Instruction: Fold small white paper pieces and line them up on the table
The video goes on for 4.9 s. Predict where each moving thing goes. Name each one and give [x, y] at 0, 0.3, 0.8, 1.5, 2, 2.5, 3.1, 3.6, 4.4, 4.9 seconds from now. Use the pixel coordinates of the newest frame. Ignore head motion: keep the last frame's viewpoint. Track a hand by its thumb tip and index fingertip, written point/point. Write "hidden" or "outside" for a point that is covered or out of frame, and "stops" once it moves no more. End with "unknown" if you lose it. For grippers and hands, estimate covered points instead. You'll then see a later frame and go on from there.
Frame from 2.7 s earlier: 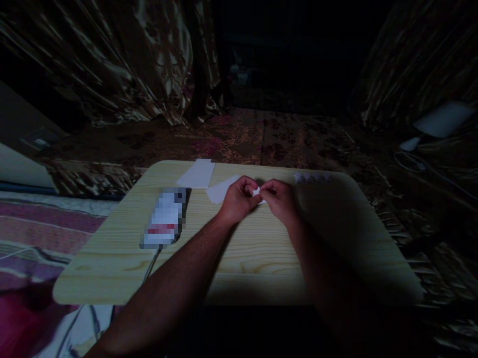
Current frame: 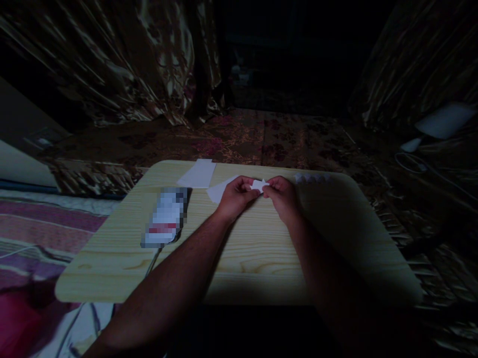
small folded white paper: [258, 186] [258, 187] [259, 193] [257, 194] [256, 195] [258, 192] stops
right hand: [264, 188]/[267, 186] [262, 188]/[263, 179] [261, 190]/[261, 189] [259, 190]/[260, 189] [261, 192]/[257, 189] [261, 191]/[259, 182] [261, 187]/[260, 187] stops

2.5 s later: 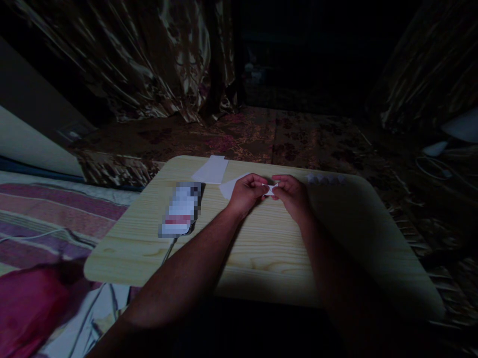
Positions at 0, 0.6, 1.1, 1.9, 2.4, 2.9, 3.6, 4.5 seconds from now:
right hand: [273, 189]/[272, 180] [274, 185]/[272, 185] [270, 188]/[272, 184] [273, 186]/[273, 186] [272, 187]/[273, 186] [275, 186]/[274, 186] [274, 186]/[273, 188] [272, 189]/[272, 191]

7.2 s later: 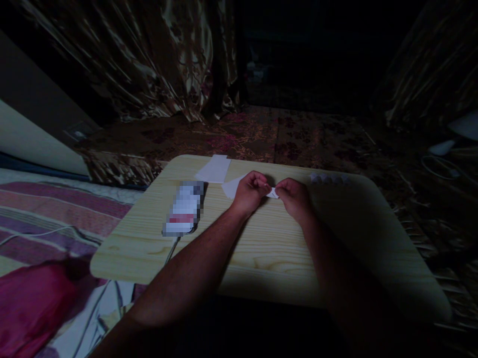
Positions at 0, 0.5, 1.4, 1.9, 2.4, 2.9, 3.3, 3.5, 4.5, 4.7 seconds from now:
small folded white paper: [273, 193] [272, 187] [272, 190] [272, 191] [273, 182] [272, 183] [273, 186] [274, 187] [273, 194] [273, 194]
right hand: [277, 189]/[276, 190] [277, 185]/[277, 186] [276, 189]/[276, 189] [276, 189]/[275, 190] [277, 188]/[278, 187] [275, 189]/[277, 190] [277, 186]/[277, 177] [277, 187]/[276, 182] [275, 190]/[277, 187] [275, 190]/[277, 187]

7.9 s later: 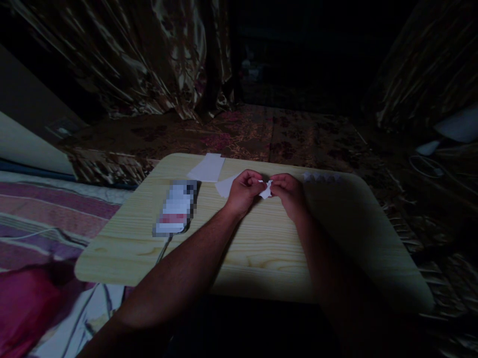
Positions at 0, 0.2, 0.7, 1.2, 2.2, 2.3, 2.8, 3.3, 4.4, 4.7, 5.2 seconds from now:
left hand: [267, 186]/[261, 179] [268, 186]/[261, 178] [269, 189]/[263, 178] [268, 188]/[262, 178] [270, 189]/[263, 178] [270, 190]/[263, 178] [270, 190]/[263, 177] [271, 189]/[263, 178] [275, 194]/[266, 179] [275, 193]/[266, 179] [275, 197]/[267, 180]
right hand: [271, 187]/[271, 180] [270, 185]/[270, 185] [271, 185]/[271, 186] [272, 186]/[272, 187] stops

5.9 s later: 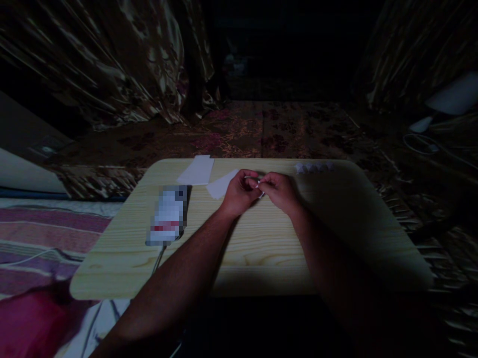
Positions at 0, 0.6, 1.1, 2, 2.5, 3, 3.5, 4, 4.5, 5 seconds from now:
left hand: [264, 194]/[257, 177] [265, 193]/[257, 177] [266, 192]/[259, 178] [261, 184]/[257, 178] [261, 183]/[257, 178] [262, 184]/[257, 177] [260, 182]/[257, 179] [261, 184]/[258, 180] stops

